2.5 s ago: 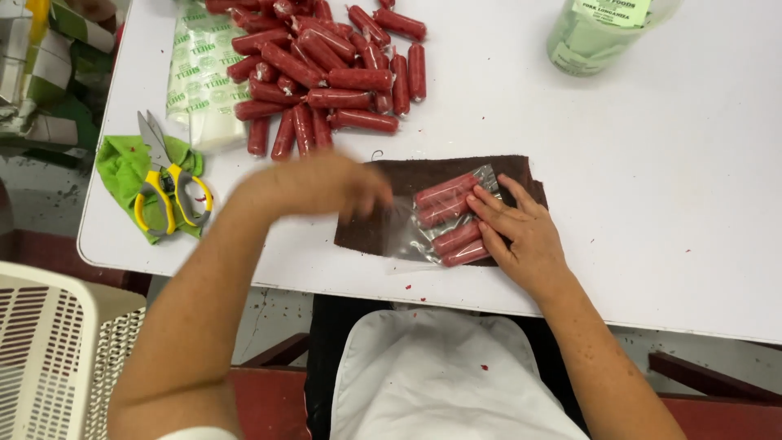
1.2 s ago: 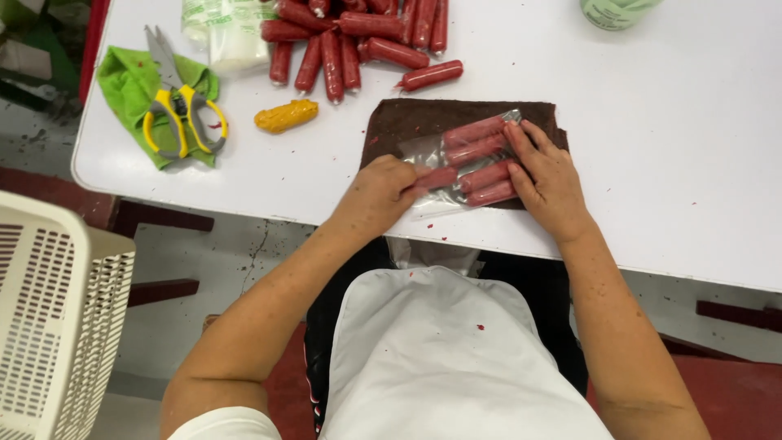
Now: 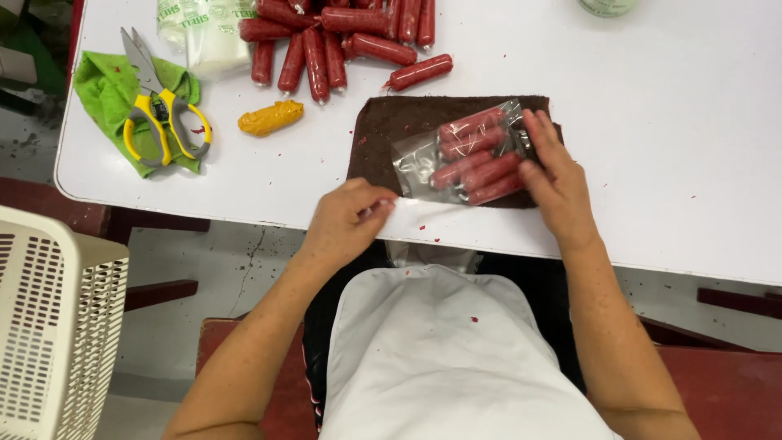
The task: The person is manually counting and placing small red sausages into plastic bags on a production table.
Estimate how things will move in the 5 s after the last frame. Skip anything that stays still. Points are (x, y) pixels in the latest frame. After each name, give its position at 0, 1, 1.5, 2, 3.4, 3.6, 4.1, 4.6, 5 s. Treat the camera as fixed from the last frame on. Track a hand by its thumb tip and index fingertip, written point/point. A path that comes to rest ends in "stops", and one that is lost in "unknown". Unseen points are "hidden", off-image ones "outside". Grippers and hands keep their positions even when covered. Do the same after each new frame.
clear plastic bag of red sausages: (462, 156) (477, 155) (478, 155) (481, 168) (473, 161) (484, 153) (447, 166) (468, 168) (462, 160)
red sausage: (461, 169) (482, 155) hidden hidden hidden hidden (471, 167) hidden hidden
left hand: (391, 209)/(396, 199) (425, 190)/(449, 182) (429, 176)/(409, 130) (442, 239)/(433, 249) (483, 191)/(491, 165) (510, 179)/(485, 161) (398, 196)/(374, 153) (470, 155)/(415, 89) (429, 170)/(401, 79)
right hand: (523, 163)/(526, 117) (535, 103)/(492, 83) (454, 237)/(493, 123) (455, 212)/(467, 172) (489, 234)/(489, 229) (475, 233)/(478, 230) (481, 181)/(491, 144) (453, 215)/(472, 141) (448, 214)/(469, 131)

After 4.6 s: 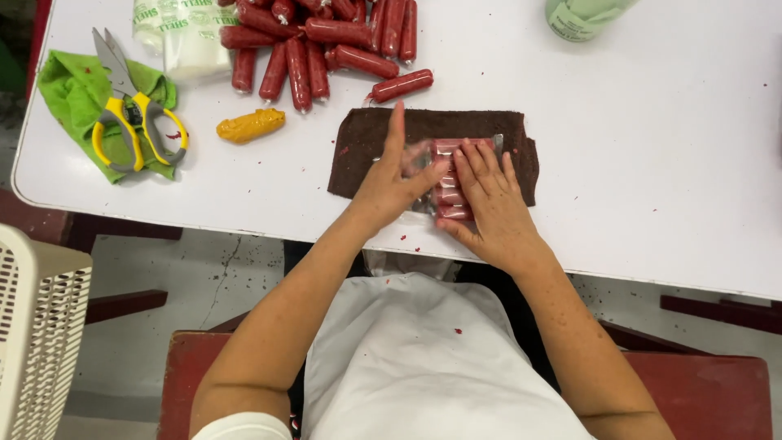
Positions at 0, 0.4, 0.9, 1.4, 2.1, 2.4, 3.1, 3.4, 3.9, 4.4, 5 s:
light green paper label: hidden hidden hidden outside outside (523, 76) (457, 122) (435, 137) (403, 159) (468, 170) (466, 175)
left hand: (452, 168)/(400, 102) (412, 181)/(387, 92) (373, 113)/(395, 85) (276, 192)/(252, 164) (283, 197)/(278, 172) (350, 199)/(334, 171) (411, 287)/(403, 272) (418, 284)/(417, 285) (385, 171)/(385, 163) (449, 176)/(455, 174) (405, 202)/(397, 195)
right hand: (435, 225)/(454, 154) (430, 224)/(451, 145) (430, 223)/(449, 147) outside outside (558, 81)/(568, 65) (434, 286)/(424, 275) (446, 281)/(443, 275) (465, 232)/(488, 133) (465, 228)/(466, 151) (421, 135)/(418, 127)

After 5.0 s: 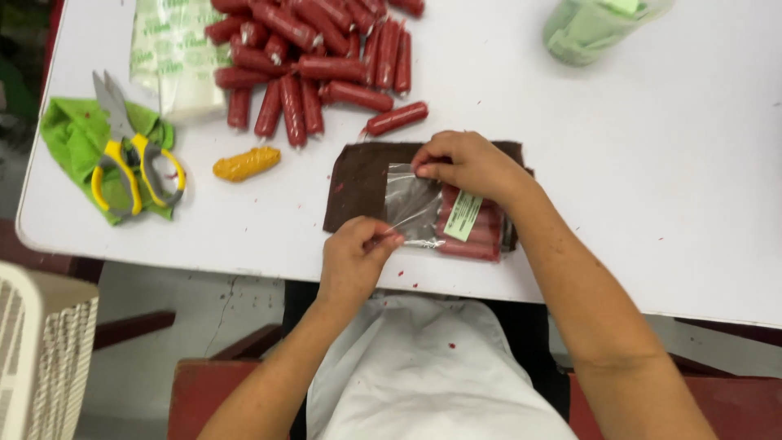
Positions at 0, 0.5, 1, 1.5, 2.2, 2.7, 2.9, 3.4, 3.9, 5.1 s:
clear plastic bag of red sausages: (445, 214) (479, 219) (489, 227) (675, 230) hidden hidden hidden hidden hidden hidden
light green paper label: (463, 215) (528, 224) (593, 234) (664, 244) hidden hidden hidden hidden hidden hidden
clear plastic bag: hidden hidden hidden hidden hidden hidden hidden (280, 175) (552, 214) (520, 181)
left hand: (401, 240)/(394, 234) (429, 230)/(421, 217) (451, 243)/(477, 217) (502, 265)/(501, 199) (468, 256)/(478, 227) (212, 177)/(193, 166) (176, 125)/(158, 97) (296, 253)/(301, 243) (507, 268)/(509, 231) (413, 75)/(416, 31)
right hand: (416, 174)/(414, 165) (535, 219)/(542, 208) (481, 255)/(506, 209) (699, 239)/outside unknown

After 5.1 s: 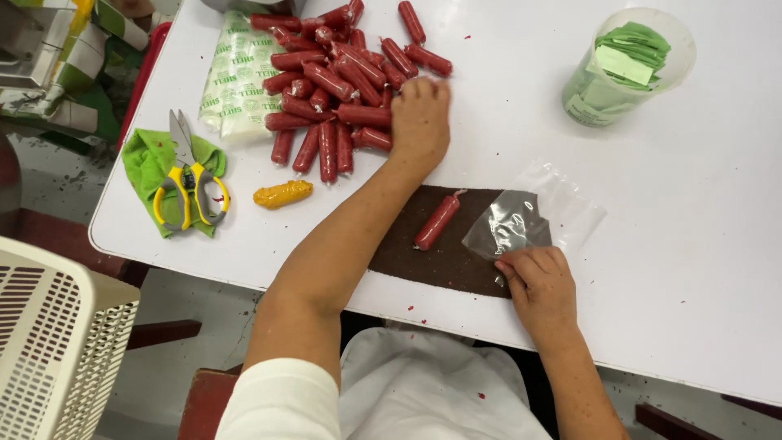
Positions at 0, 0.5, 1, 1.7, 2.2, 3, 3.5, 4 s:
bunch of red sausages: (415, 108) (419, 201) (420, 200) (425, 212) (425, 212) (425, 212) (425, 212) (452, 208)
yellow wrapped sausage-shaped object: (282, 194) (282, 194) (282, 194) (279, 194) (409, 186) (446, 187) (310, 203) (310, 203)
left hand: (440, 118)/(444, 81) (414, 183)/(409, 152) (417, 194)/(413, 169) (347, 195)/(338, 167) (409, 189)/(403, 180) (427, 182)/(436, 178) (373, 159)/(376, 148) (447, 208)/(449, 181)

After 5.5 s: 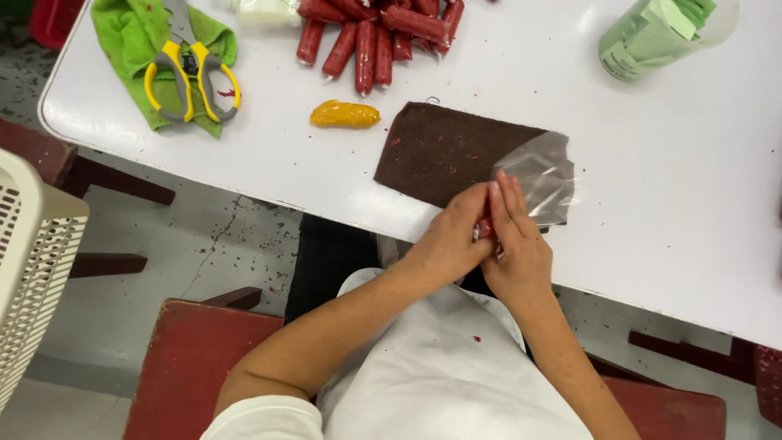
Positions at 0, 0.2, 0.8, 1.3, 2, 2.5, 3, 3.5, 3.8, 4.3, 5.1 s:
clear plastic bag: (533, 183) (535, 186) (520, 154) (515, 159) (494, 172) (487, 176) (490, 175) (488, 170) (501, 162) (507, 165) (537, 164)
bunch of red sausages: (485, 227) (480, 223) (516, 158) (503, 160) (490, 175) (488, 174) (492, 174) (491, 170) (496, 164) (510, 163) (542, 153)
red sausage: (415, 23) (415, 23) (415, 23) (415, 23) (415, 23) (390, 144) (439, 204) (426, 204) (462, 192) (463, 189) (531, 155)
left hand: (502, 241)/(502, 188) (473, 263)/(494, 179) (484, 200)/(506, 145) (484, 199)/(492, 174) (432, 148)/(451, 147) (390, 130)/(383, 103) (439, 220)/(430, 205) (426, 216)/(418, 206) (466, 200)/(462, 191) (428, 208)/(430, 202) (441, 177)/(446, 136)
right hand: (487, 234)/(491, 188) (485, 235)/(486, 189) (542, 157)/(544, 139) (521, 171)/(533, 153) (520, 179)/(519, 154) (523, 178)/(512, 144) (495, 191)/(511, 147) (498, 188)/(512, 147) (503, 188)/(513, 145) (565, 125)/(521, 101) (467, 214)/(484, 154)

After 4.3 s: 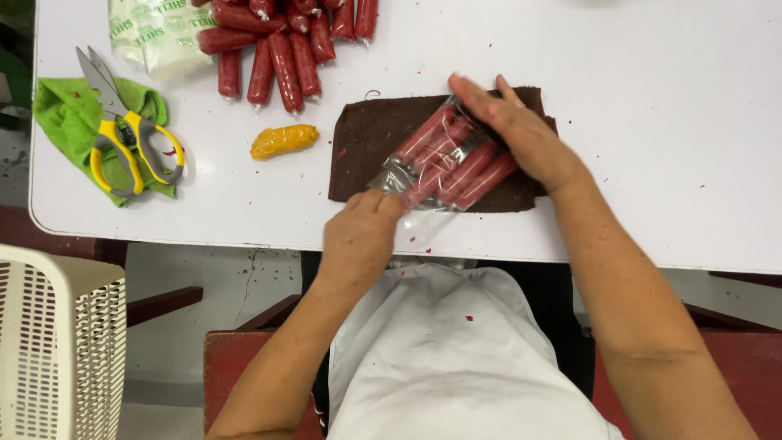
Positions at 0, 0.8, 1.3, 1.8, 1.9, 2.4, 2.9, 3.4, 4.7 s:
clear plastic bag: (442, 165) (457, 168) (458, 178) (451, 181) (456, 181) (482, 176) (429, 194) (439, 178) (444, 167)
bunch of red sausages: (455, 154) (470, 152) (460, 164) (456, 166) (460, 166) (490, 164) (460, 180) (474, 175) (477, 168)
red sausage: (428, 183) (471, 147) (466, 154) (462, 160) (465, 158) hidden hidden hidden (477, 166)
left hand: (391, 216)/(393, 208) (388, 185)/(372, 145) (426, 241)/(414, 252) (453, 216)/(450, 176) (464, 193)/(465, 167) (497, 187)/(477, 158) (382, 186)/(347, 138) (400, 178)/(343, 117) (315, 174)/(311, 158)
right hand: (494, 104)/(450, 79) (418, 223)/(409, 161) (443, 196)/(426, 181) (489, 238)/(487, 230) (489, 241)/(482, 237) (466, 245)/(467, 238) (453, 140)/(438, 108) (448, 184)/(456, 127) outside

